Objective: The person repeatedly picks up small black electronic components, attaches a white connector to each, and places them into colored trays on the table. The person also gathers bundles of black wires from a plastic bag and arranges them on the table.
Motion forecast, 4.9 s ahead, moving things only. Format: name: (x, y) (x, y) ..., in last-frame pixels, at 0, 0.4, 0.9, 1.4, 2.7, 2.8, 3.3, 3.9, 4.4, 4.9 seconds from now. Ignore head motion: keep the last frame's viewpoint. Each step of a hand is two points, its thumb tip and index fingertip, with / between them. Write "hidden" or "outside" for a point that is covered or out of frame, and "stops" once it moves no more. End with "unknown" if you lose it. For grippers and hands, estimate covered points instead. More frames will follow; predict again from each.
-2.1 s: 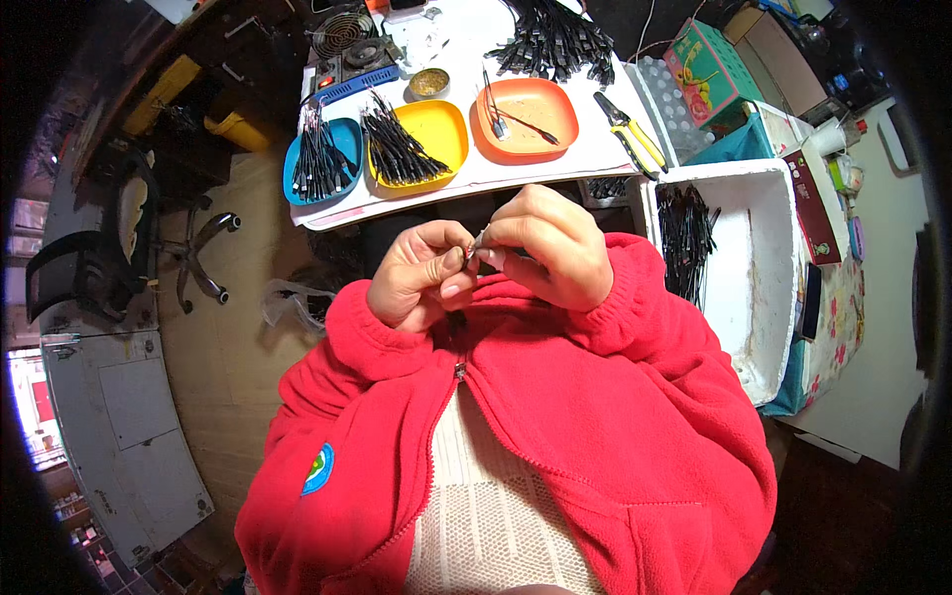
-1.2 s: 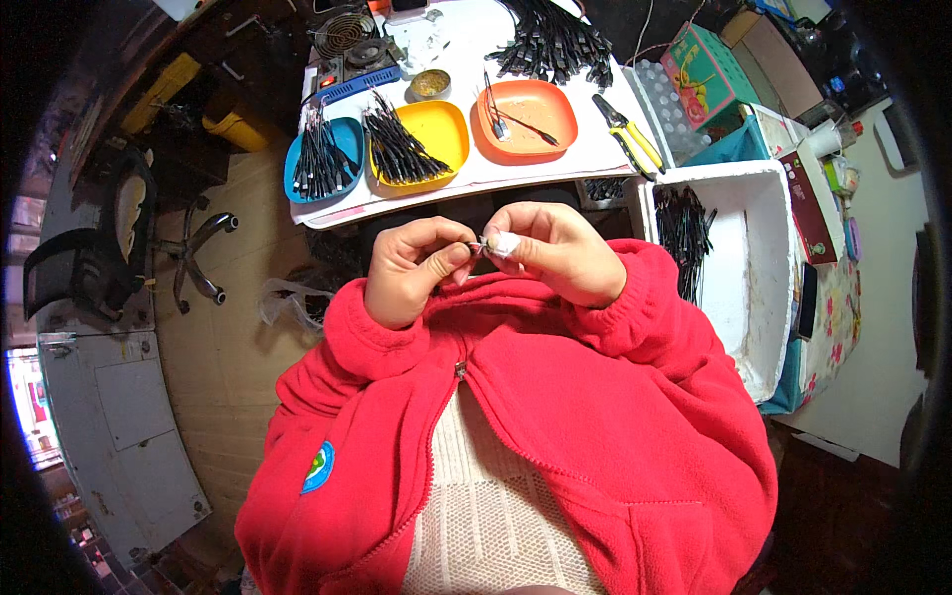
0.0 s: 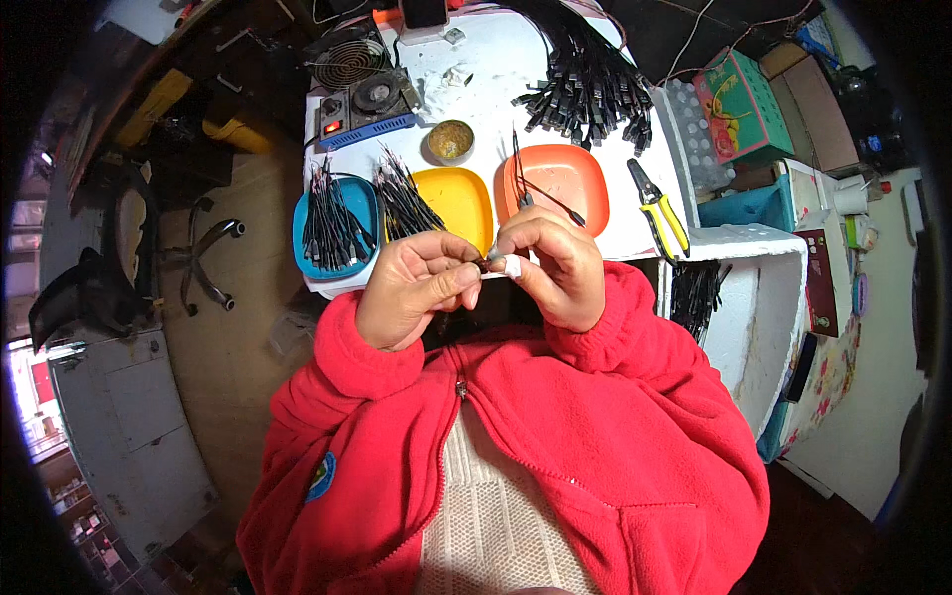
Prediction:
black multi-lead cable bundle: (479, 268) (369, 156) (377, 157) (366, 159) (376, 240) (371, 246) (368, 267) (369, 263) (453, 240) (799, 322)
left hand: (470, 271)/(478, 259) (438, 145)/(441, 138) (432, 154)/(435, 154) (442, 139)/(445, 129) (398, 118)/(397, 108) (376, 110)/(374, 101) (356, 100)/(359, 92) (362, 95)/(363, 88) (463, 183)/(465, 163) (436, 265)/(444, 241)
right hand: (502, 261)/(504, 250) (530, 213)/(519, 211) (527, 216)/(514, 216) (526, 220)/(519, 223) (523, 231)/(512, 230) (521, 233)/(511, 232) (522, 232)/(511, 228) (523, 235)/(512, 231) (451, 291)/(443, 245) (781, 355)/(768, 365)

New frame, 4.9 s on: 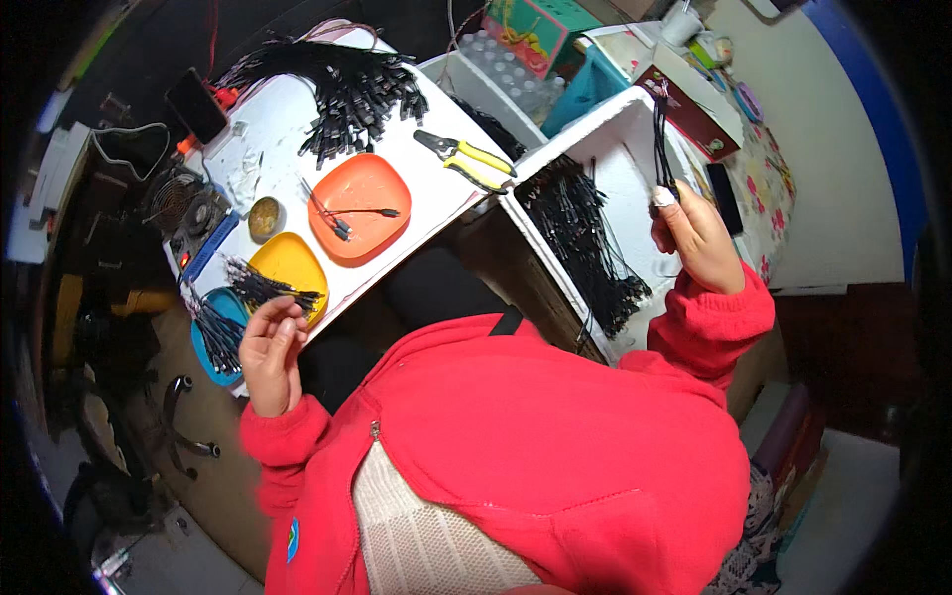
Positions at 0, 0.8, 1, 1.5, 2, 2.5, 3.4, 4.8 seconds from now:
black multi-lead cable bundle: hidden hidden hidden (198, 324) (255, 325) (273, 293) (296, 326) (286, 296)
short black connector lead: hidden hidden hidden (249, 258) (282, 311) (274, 285) hidden hidden
short black lead with silver plug: (327, 214) (327, 214) (327, 214) (327, 214) (327, 214) (327, 214) (327, 214) (317, 252)
left hand: (290, 321)/(287, 299) (222, 309)/(213, 320) (231, 307)/(221, 318) (194, 316)/(194, 313) (229, 299)/(238, 289) (267, 302)/(276, 293) (283, 319)/(305, 319) (261, 267)/(271, 256)
right hand: (663, 199)/(660, 218) (312, 260)/(322, 252) (278, 271)/(289, 263) (269, 274)/(276, 265) (298, 324)/(302, 316) (299, 289)/(306, 286) (296, 292)/(290, 285) (315, 248)/(320, 247)

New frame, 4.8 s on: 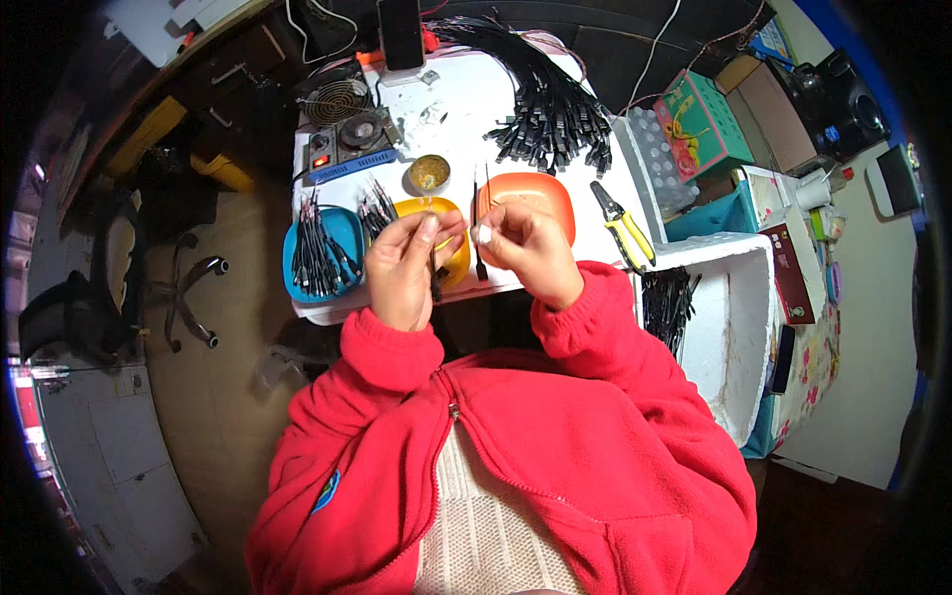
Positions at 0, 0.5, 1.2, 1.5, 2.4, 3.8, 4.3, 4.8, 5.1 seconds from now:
black multi-lead cable bundle: (434, 260) (461, 273) (475, 262) (485, 286) (461, 265) (462, 316) (485, 276) (493, 281) (500, 295)
short black lead with silver plug: (478, 238) (467, 269) hidden hidden hidden hidden hidden hidden hidden
long black USB cable: hidden hidden hidden hidden (551, 91) (485, 264) hidden hidden hidden
left hand: (427, 221)/(440, 217) (458, 239)/(473, 229) (473, 259)/(479, 252) (479, 272)/(495, 273) (456, 266)/(467, 269) (454, 289)/(473, 286) (482, 278)/(500, 271) (488, 287)/(504, 277) (491, 299)/(507, 304)
right hand: (479, 233)/(481, 234) (472, 280)/(473, 276) (498, 249)/(492, 244) (502, 253)/(491, 238) (552, 93)/(564, 92) (504, 230)/(498, 222) (516, 257)/(505, 244) (527, 267)/(517, 267) (529, 279)/(507, 262)

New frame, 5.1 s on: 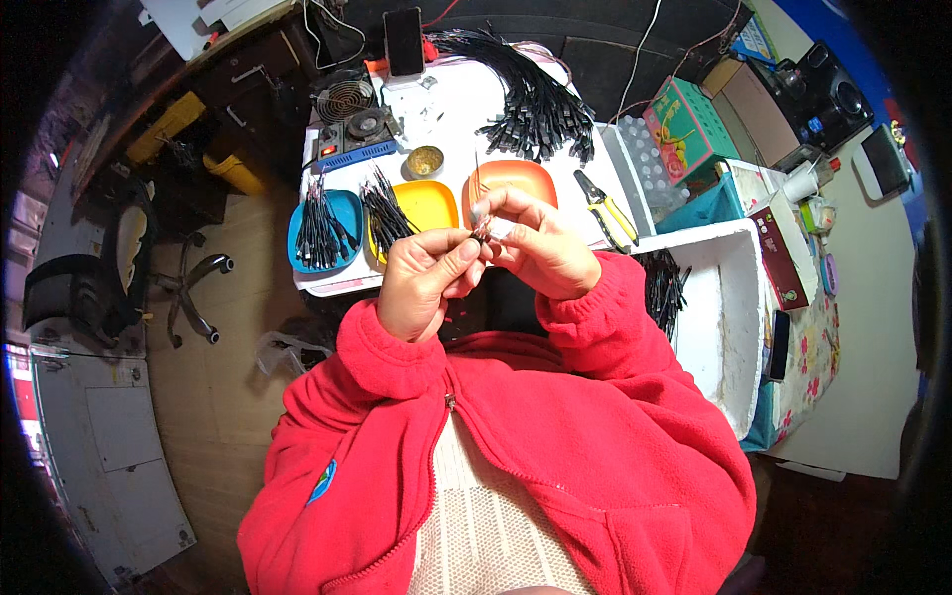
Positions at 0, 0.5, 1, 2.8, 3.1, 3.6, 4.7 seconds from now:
black multi-lead cable bundle: (479, 241) (482, 246) (474, 238) (487, 279) (482, 283) (466, 290) (465, 307)
left hand: (470, 243)/(486, 251) (476, 255)/(487, 259) (466, 245)/(478, 249) (474, 290)/(478, 279) (473, 292)/(480, 300) (457, 297)/(465, 299) (454, 310)/(466, 304)
right hand: (503, 224)/(485, 213) (490, 225)/(470, 210) (495, 203)/(489, 221) (499, 271)/(499, 282) (501, 292)/(501, 278) (487, 295)/(488, 277) (481, 307)/(481, 295)

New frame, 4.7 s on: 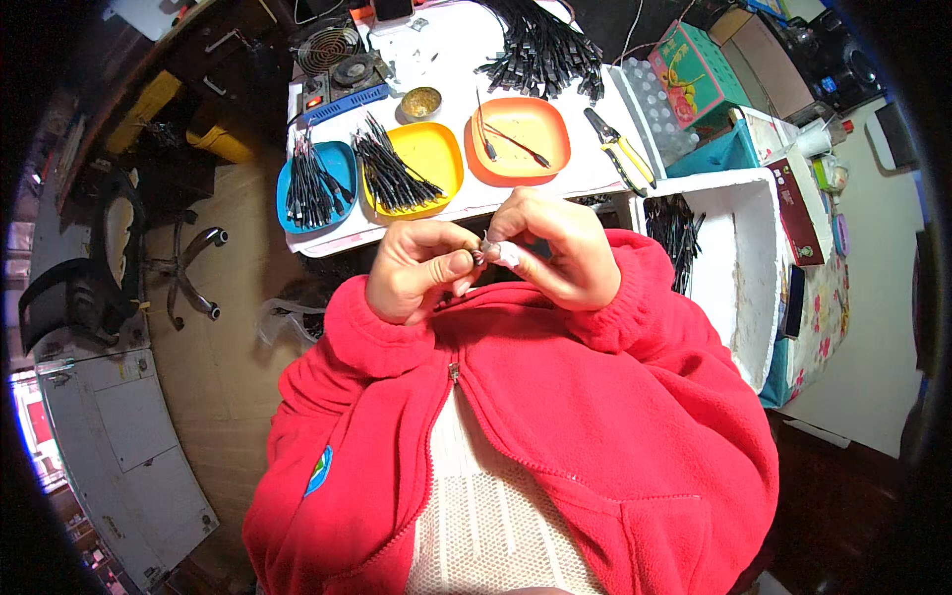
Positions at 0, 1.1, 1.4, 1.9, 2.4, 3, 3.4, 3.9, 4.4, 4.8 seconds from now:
black multi-lead cable bundle: (479, 257) (480, 270) (488, 267) (483, 248) (466, 220) (359, 199) (357, 212) (361, 209) (351, 217) (327, 232)
left hand: (467, 261)/(479, 254) (464, 258)/(485, 251) (478, 264)/(496, 258) (474, 253)/(484, 243) (453, 226)/(462, 218) (388, 112)/(393, 110) (406, 117)/(405, 120) (409, 114)/(408, 113) (354, 87)/(353, 81) (332, 83)/(334, 81)
right hand: (497, 257)/(497, 243) (505, 260)/(503, 241) (503, 257)/(505, 247) (503, 251)/(500, 230) (484, 229)/(481, 199) (541, 158)/(532, 143) (548, 161)/(536, 145) (552, 163)/(539, 146) (543, 170)/(528, 152) (538, 173)/(523, 156)

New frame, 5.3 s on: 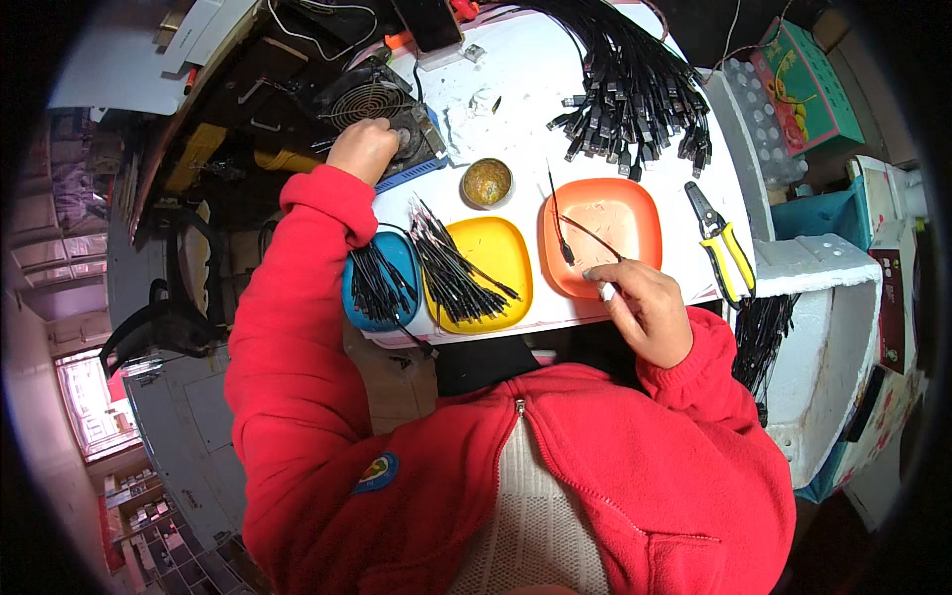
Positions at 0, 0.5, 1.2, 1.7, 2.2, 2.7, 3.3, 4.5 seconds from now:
black multi-lead cable bundle: (396, 320) (375, 336) (858, 405) (781, 302) (781, 290) hidden hidden hidden
short black connector lead: hidden hidden hidden hidden hidden hidden (367, 238) (452, 365)
short black connector lead: hidden hidden hidden hidden hidden hidden (474, 248) (472, 338)
left hand: (386, 142)/(385, 144) (385, 159)/(384, 146) (514, 350)/(532, 307) (511, 348)/(520, 339) (532, 343)/(541, 336) (401, 319)/(407, 309) (394, 242)/(391, 254) (439, 343)/(446, 331)
right hand: (616, 294)/(598, 276) (600, 303)/(585, 285) (819, 452)/(806, 434) (769, 314)/(772, 319) (769, 289)/(774, 294) (795, 299)/(796, 300) (486, 254)/(498, 245) (481, 364)/(494, 359)

